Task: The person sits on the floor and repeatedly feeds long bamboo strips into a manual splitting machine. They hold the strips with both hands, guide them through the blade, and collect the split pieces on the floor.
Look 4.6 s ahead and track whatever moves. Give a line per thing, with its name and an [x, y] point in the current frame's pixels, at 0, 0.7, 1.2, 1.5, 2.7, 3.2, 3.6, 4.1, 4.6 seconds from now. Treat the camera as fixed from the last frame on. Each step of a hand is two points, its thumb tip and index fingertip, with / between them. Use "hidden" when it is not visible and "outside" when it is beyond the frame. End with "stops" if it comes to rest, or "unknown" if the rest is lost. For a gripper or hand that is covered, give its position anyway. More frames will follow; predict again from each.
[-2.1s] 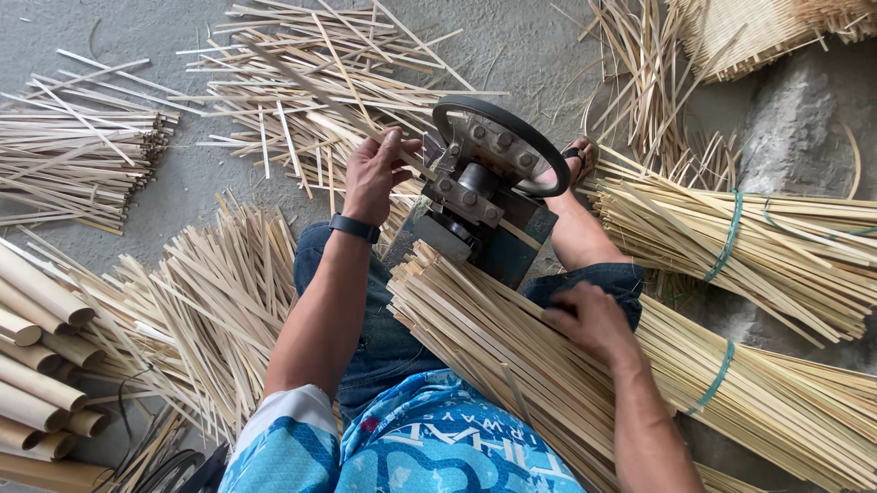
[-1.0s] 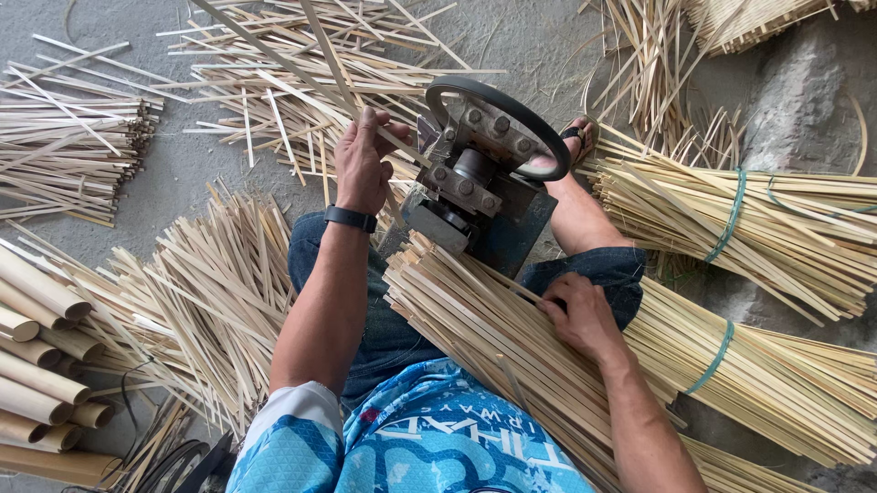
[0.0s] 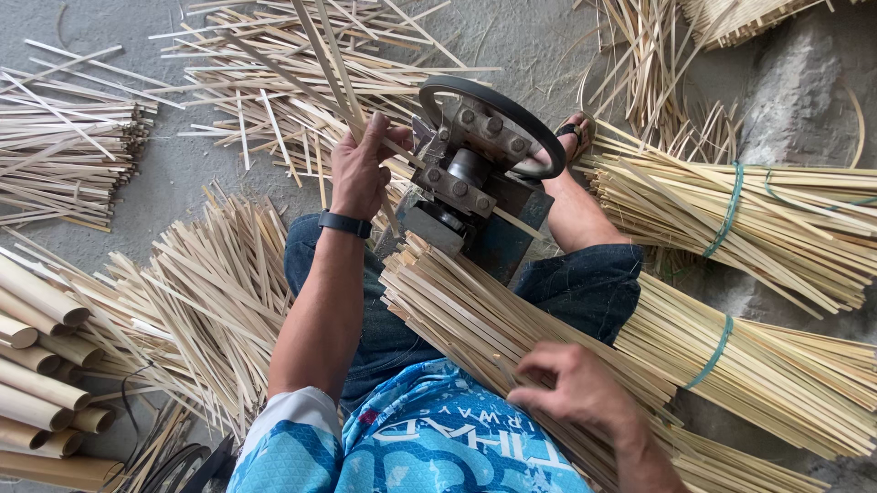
fanned bunch of split bamboo strips: [336, 89] [286, 92] [319, 85] [343, 94] [304, 94] [294, 97] [320, 105] [335, 105] [327, 91]
thin bamboo strip: hidden [579, 293] [591, 255] [508, 216] hidden hidden hidden hidden hidden
thin bamboo strip: hidden hidden hidden hidden hidden [570, 292] [611, 267] [495, 211] hidden
left hand: [376, 112]/[386, 121] [315, 102]/[338, 107] [370, 121]/[374, 125] [381, 114]/[392, 125] [329, 96]/[346, 101] [311, 104]/[336, 105] [360, 121]/[368, 123] [373, 116]/[385, 133] [359, 99]/[375, 110]
right hand: [516, 390]/[524, 378] [583, 306]/[569, 285] [586, 251]/[584, 248] [532, 265]/[536, 256] [479, 334]/[506, 260] [551, 293]/[555, 287] [617, 262]/[621, 263] [526, 285]/[530, 277] [608, 281]/[608, 275]

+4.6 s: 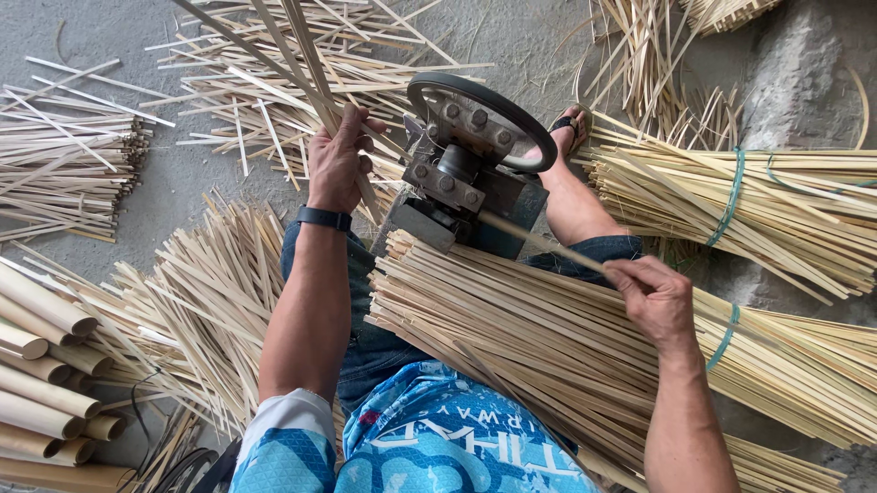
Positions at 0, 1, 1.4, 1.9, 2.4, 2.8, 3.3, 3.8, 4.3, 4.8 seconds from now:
fanned bunch of split bamboo strips: [318, 93] [313, 95] [268, 97] [306, 93] [321, 99] [272, 87] [292, 94] [319, 91] [252, 89] [294, 89]
thin bamboo strip: [610, 273] [316, 95] hidden hidden hidden hidden hidden hidden hidden hidden
thin bamboo strip: hidden hidden [581, 290] [580, 250] [395, 153] hidden hidden hidden hidden hidden
thin bamboo strip: hidden hidden hidden hidden hidden [563, 281] [630, 266] [400, 153] hidden hidden
thin bamboo strip: hidden hidden hidden hidden hidden hidden hidden hidden [624, 289] [602, 259]
left hand: [349, 100]/[367, 110] [340, 91]/[359, 106] [287, 92]/[313, 106] [356, 124]/[358, 128] [361, 113]/[376, 130] [305, 88]/[320, 102] [333, 112]/[340, 121] [364, 110]/[376, 128] [282, 93]/[304, 104] [337, 106]/[344, 118]
right hand: [608, 273]/[608, 267] [496, 383]/[500, 383] [568, 260]/[570, 230] [557, 245]/[552, 241] [536, 283]/[541, 269] [551, 280]/[551, 274] [635, 269]/[641, 270] [555, 275]/[562, 266] [640, 297]/[639, 294] [613, 265]/[616, 267]

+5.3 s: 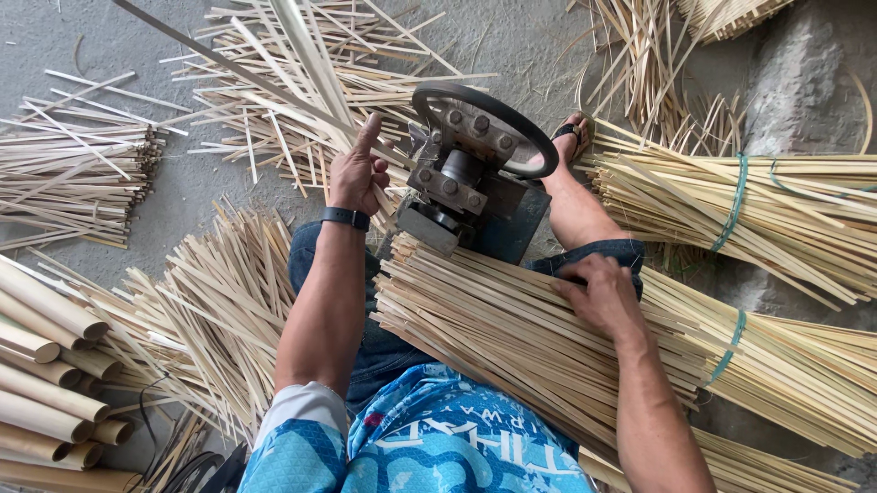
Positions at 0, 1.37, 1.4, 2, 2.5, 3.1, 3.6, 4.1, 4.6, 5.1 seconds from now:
fanned bunch of split bamboo strips: [329, 103] [322, 106] [326, 107] [261, 85] [293, 99] [321, 107] [263, 89] [313, 94] [279, 85] [292, 90]
thin bamboo strip: hidden hidden hidden [632, 276] [600, 249] [452, 192] hidden hidden hidden hidden
thin bamboo strip: hidden hidden hidden hidden hidden hidden [637, 279] [436, 184] [204, 57] hidden
left hand: [376, 112]/[376, 130] [371, 134]/[370, 141] [373, 132]/[373, 140] [299, 90]/[316, 101] [340, 116]/[346, 124] [361, 116]/[381, 135] [289, 91]/[311, 106] [362, 116]/[366, 126] [313, 93]/[322, 106] [321, 102]/[333, 117]
right hand: [554, 286]/[561, 277] [576, 262]/[582, 258] [567, 263]/[576, 257] [614, 275]/[615, 264] [599, 261]/[609, 246] [553, 278]/[565, 260] [635, 278]/[638, 277] [553, 290]/[560, 279] [570, 285]/[571, 283] [579, 289]/[584, 289]

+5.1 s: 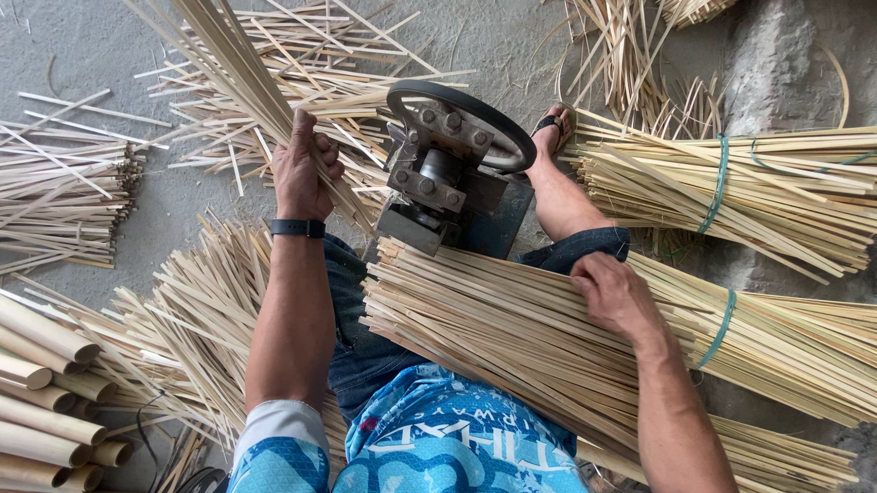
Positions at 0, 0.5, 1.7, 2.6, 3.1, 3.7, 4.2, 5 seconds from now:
fanned bunch of split bamboo strips: [267, 99] [262, 110] [264, 117] [312, 124] [301, 121] [323, 118] [280, 112] [315, 115]
thin bamboo strip: [575, 281] [639, 267] hidden hidden hidden hidden hidden hidden
thin bamboo strip: hidden hidden [550, 281] [405, 169] hidden hidden hidden hidden
thin bamboo strip: hidden hidden hidden hidden [506, 215] [303, 111] hidden hidden
thin bamboo strip: hidden hidden hidden hidden hidden hidden [508, 209] [305, 107]
left hand: [297, 109]/[311, 123] [306, 122]/[312, 132] [296, 116]/[307, 132] [349, 140]/[360, 150] [323, 120]/[337, 132] [353, 118]/[360, 127] [301, 109]/[308, 120] [340, 113]/[347, 124]
right hand: [570, 279]/[575, 279] [658, 275]/[659, 271] [544, 283]/[547, 275] [529, 282]/[534, 272] [615, 264]/[614, 254] [529, 293]/[531, 286] [608, 257]/[607, 248] [570, 277]/[572, 270]

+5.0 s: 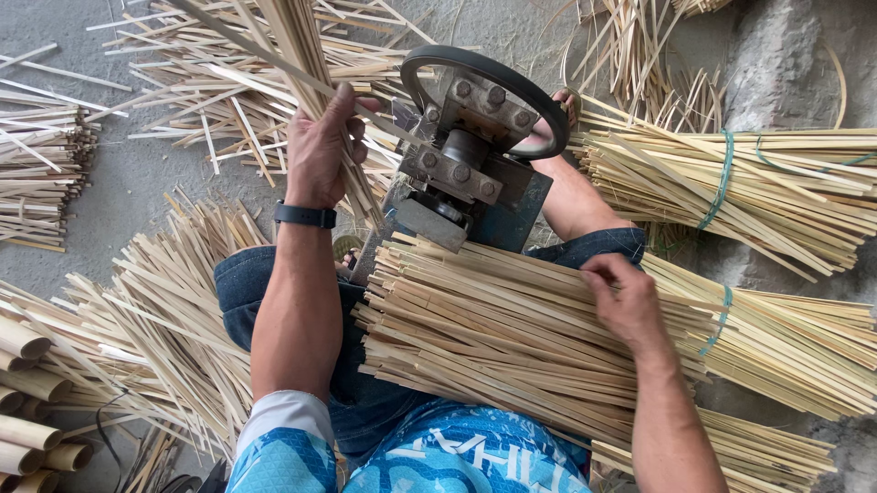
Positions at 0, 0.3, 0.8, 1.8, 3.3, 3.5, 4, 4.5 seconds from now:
fanned bunch of split bamboo strips: [312, 85] [251, 83] [284, 77] [257, 78] [258, 79] [264, 78] [286, 78] [297, 81]
thin bamboo strip: hidden [566, 282] [608, 246] hidden hidden hidden hidden hidden
thin bamboo strip: hidden hidden hidden hidden [585, 278] [626, 268] [533, 215] [238, 61]
left hand: [342, 85]/[348, 98] [273, 72]/[288, 90] [336, 92]/[329, 89] [289, 79]/[300, 91] [293, 77]/[301, 80] [311, 81]/[312, 78] [341, 94]/[328, 87] [330, 88]/[336, 95]
right hand: [579, 273]/[580, 266] [561, 293]/[566, 284] [606, 246]/[608, 237] [604, 290]/[609, 281] [587, 284]/[591, 275] [632, 282]/[632, 271] [577, 259]/[589, 234] [602, 276]/[601, 272]

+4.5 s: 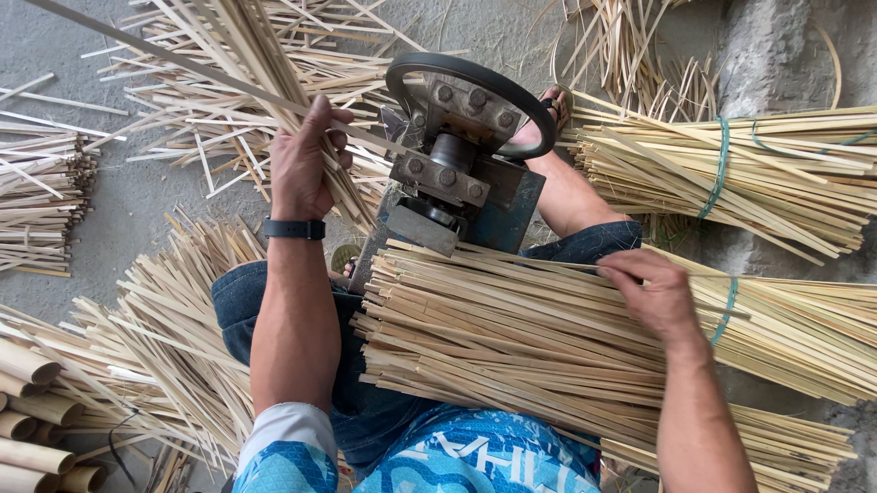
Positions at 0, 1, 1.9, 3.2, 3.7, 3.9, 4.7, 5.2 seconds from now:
fanned bunch of split bamboo strips: [285, 96] [288, 88] [286, 95] [290, 97] [290, 92] [258, 87] [269, 94] [280, 91]
thin bamboo strip: [603, 267] [245, 78] hidden hidden hidden hidden hidden hidden
thin bamboo strip: hidden [572, 275] [264, 79] hidden hidden hidden hidden hidden
thin bamboo strip: hidden hidden hidden [539, 217] [262, 83] [218, 69] hidden hidden
thin bamboo strip: hidden hidden hidden hidden [578, 277] [579, 277] [535, 214] [261, 80]
left hand: [318, 100]/[325, 107] [331, 101]/[336, 105] [337, 101]/[339, 105] [345, 109]/[329, 101] [330, 99]/[336, 110] [293, 90]/[300, 101] [327, 101]/[320, 98] [328, 101]/[328, 100]
right hand: [602, 272]/[601, 267] [571, 276]/[573, 269] [565, 279]/[567, 270] [599, 253]/[606, 242] [578, 280]/[580, 272] [575, 282]/[577, 276] [580, 253]/[589, 230] [619, 272]/[622, 264]

